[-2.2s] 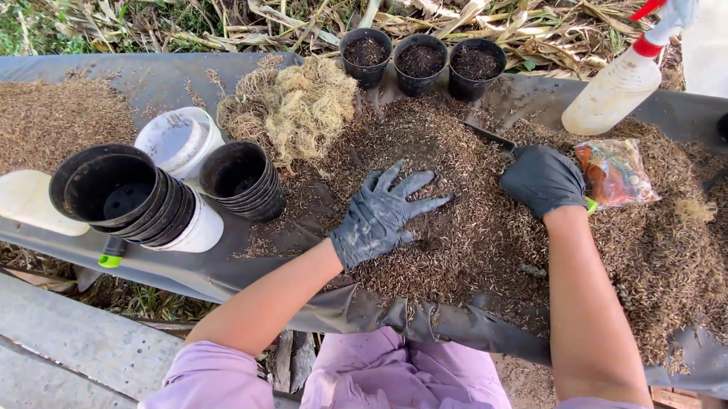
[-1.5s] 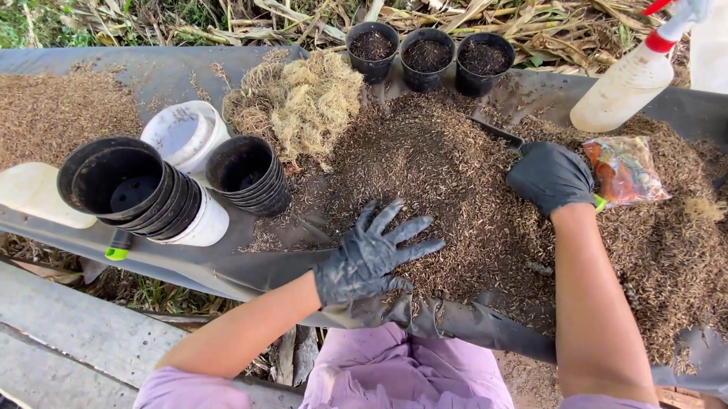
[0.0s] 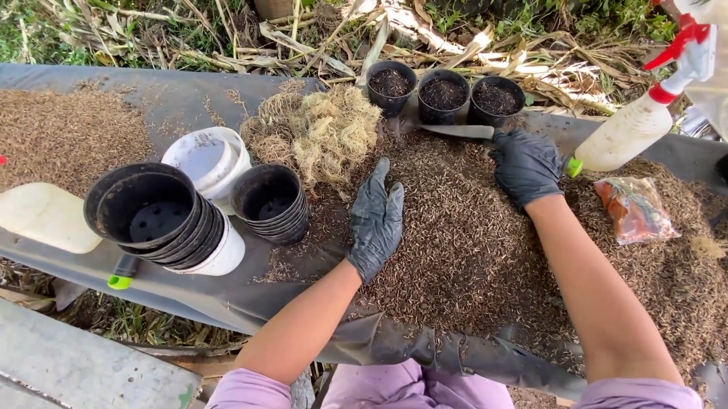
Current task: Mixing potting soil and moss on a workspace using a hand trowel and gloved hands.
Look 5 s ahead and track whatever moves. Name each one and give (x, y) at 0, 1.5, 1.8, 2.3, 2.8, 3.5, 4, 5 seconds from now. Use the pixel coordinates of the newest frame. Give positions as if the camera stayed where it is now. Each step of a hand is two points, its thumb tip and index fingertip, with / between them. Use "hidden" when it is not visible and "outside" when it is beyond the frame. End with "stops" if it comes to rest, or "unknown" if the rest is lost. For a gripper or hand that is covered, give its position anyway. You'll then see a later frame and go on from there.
hand trowel with green-tipped handle: (491, 135) (551, 166) (572, 201) (564, 204) (566, 242) (569, 203) (532, 205) (513, 322)
left hand: (400, 187)/(386, 159) (401, 190)/(392, 160) (404, 190)/(392, 160) (405, 190)/(394, 158) (403, 190)/(395, 158) (396, 189)/(394, 157) (400, 192)/(397, 164) (368, 171)/(392, 160)
right hand: (487, 154)/(493, 138) (556, 183)/(551, 174) (574, 220)/(581, 218) (557, 241)/(577, 217) (546, 275)/(565, 264) (562, 232)/(578, 222) (518, 239)/(529, 225) (524, 331)/(507, 300)

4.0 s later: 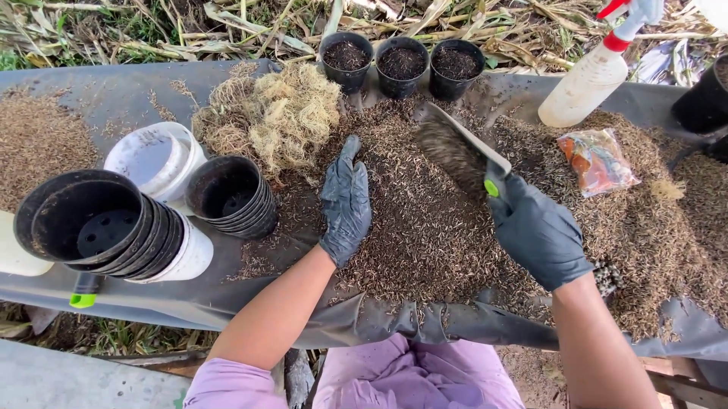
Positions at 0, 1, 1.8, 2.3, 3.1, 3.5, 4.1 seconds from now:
hand trowel with green-tipped handle: (497, 168) (490, 285) (463, 234) (396, 267) (499, 206) (486, 214) (509, 149)
left hand: (365, 170)/(359, 141) (327, 152)/(353, 137) (301, 146)/(349, 132) (285, 138)/(335, 124) (391, 184)/(398, 148) (368, 165)/(366, 132) (364, 164)/(350, 140)
right hand: (486, 204)/(496, 188) (501, 291)/(482, 265) (463, 251)/(467, 257) (414, 285)/(416, 255) (483, 227)/(510, 198) (479, 232)/(495, 203) (505, 156)/(521, 159)

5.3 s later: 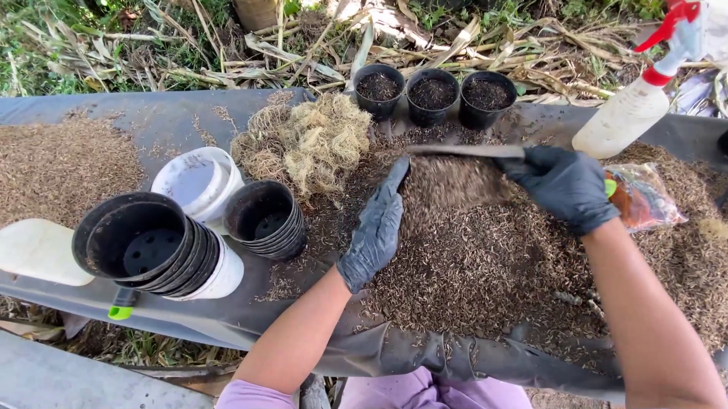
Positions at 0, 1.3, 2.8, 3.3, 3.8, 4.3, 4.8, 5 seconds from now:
hand trowel with green-tipped handle: (512, 156) (540, 157) (543, 180) stops
mound of potting soil mixed with husks: (457, 244) (447, 243) (509, 254) (509, 254) (459, 239) (446, 237) stops
left hand: (391, 183)/(379, 160) (358, 177)/(371, 165) (449, 141)/(440, 139) (335, 84)/(348, 83) (332, 231)/(328, 232) (335, 210)/(336, 191) (368, 169)/(370, 164) (390, 182)/(386, 176)
right hand: (500, 166)/(511, 150) (537, 160)/(539, 157) (544, 194)/(561, 199) (547, 194)/(557, 199) (548, 194)/(554, 197) (540, 191)/(549, 198) stops

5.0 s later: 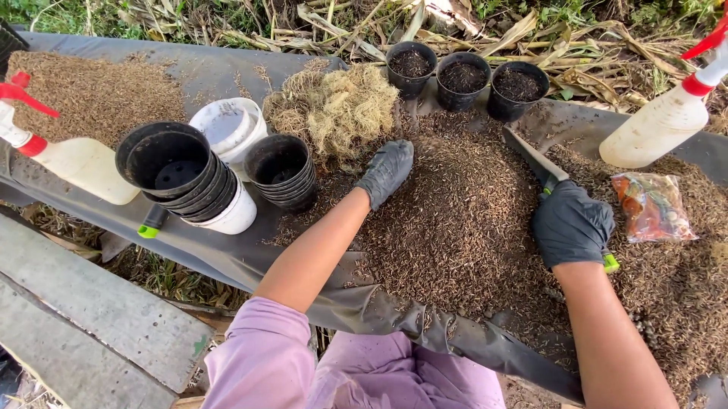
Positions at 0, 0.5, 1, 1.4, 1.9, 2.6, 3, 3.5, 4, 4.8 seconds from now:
hand trowel with green-tipped handle: (553, 177) (551, 179) (550, 178) (538, 166) (514, 127) (536, 126) (542, 160) (518, 153) (513, 233) (511, 236)
mound of potting soil mixed with husks: (453, 224) (453, 217) (457, 221) (456, 220) (444, 216) (443, 216) (450, 216) (446, 218) (448, 212) (441, 212)
left hand: (408, 161)/(405, 156) (403, 176)/(410, 151) (417, 189)/(392, 161) (417, 182)/(412, 149) (400, 175)/(393, 152) (385, 170)/(379, 143) (388, 168)/(388, 144) (401, 179)/(393, 151) (383, 167)/(374, 143) (348, 146)/(356, 139)
right hand: (553, 195)/(563, 198) (535, 192)/(559, 200) (540, 200)/(558, 196) (528, 187)/(545, 187) (506, 137)/(520, 132) (531, 133)/(540, 136) (545, 179)/(544, 183) (512, 175)/(520, 156) (517, 254)/(516, 231) (513, 243)/(515, 239)

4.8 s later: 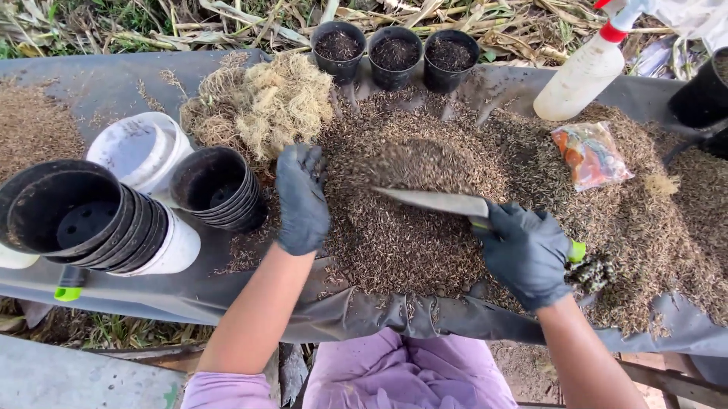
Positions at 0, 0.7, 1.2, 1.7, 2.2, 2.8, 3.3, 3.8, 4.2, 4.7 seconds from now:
hand trowel with green-tipped handle: (478, 210) (433, 282) (499, 216) (492, 269) (539, 204) (516, 184) (478, 158) (466, 204) (520, 125) (507, 155)
mound of potting soil mixed with husks: (409, 204) (409, 191) (404, 206) (411, 202) (406, 207) (411, 206) (414, 208) (423, 214) stops
left hand: (292, 149)/(299, 139) (306, 207)/(295, 179) (321, 225)/(308, 189) (340, 229)/(331, 197) (382, 269)/(328, 222) (382, 261)/(332, 215) (382, 258)/(333, 212) (380, 180)/(353, 139) (360, 161)/(345, 134) (357, 163)/(346, 139)
right hand: (481, 218)/(482, 213) (447, 308)/(433, 271) (495, 235)/(498, 229) (493, 284)/(499, 260) (540, 230)/(541, 215) (513, 201)/(518, 198) (496, 181)/(491, 148) (495, 228)/(474, 194) (524, 154)/(526, 140) (508, 178)/(502, 160)

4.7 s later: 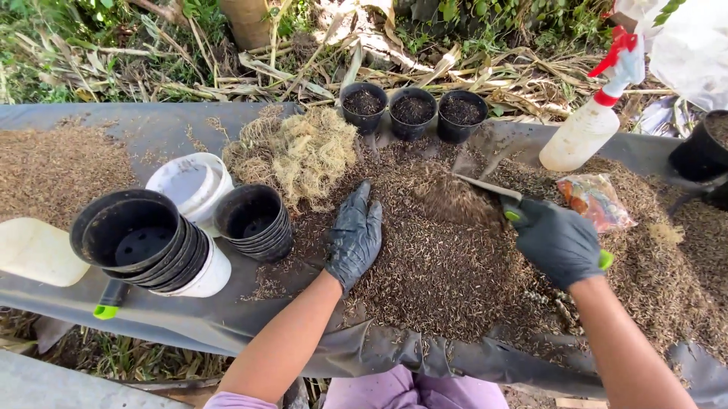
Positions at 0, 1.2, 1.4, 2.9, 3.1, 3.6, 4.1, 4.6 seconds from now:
hand trowel with green-tipped handle: (515, 201) (482, 156) (476, 156) (499, 173) (493, 182) stops
left hand: (378, 203)/(368, 181) (375, 203)/(365, 183) (376, 204)/(366, 183) (344, 234)/(339, 223) (333, 259)/(329, 239) (359, 182)/(356, 183) (387, 164)/(410, 162) (410, 154)/(403, 144)
right hand: (516, 222)/(511, 206) (489, 159)/(489, 153) (479, 165)/(485, 158) (501, 181)/(497, 172) (496, 189)/(490, 184) (492, 184)/(492, 183) (492, 193)/(494, 177) (495, 194)/(497, 177)

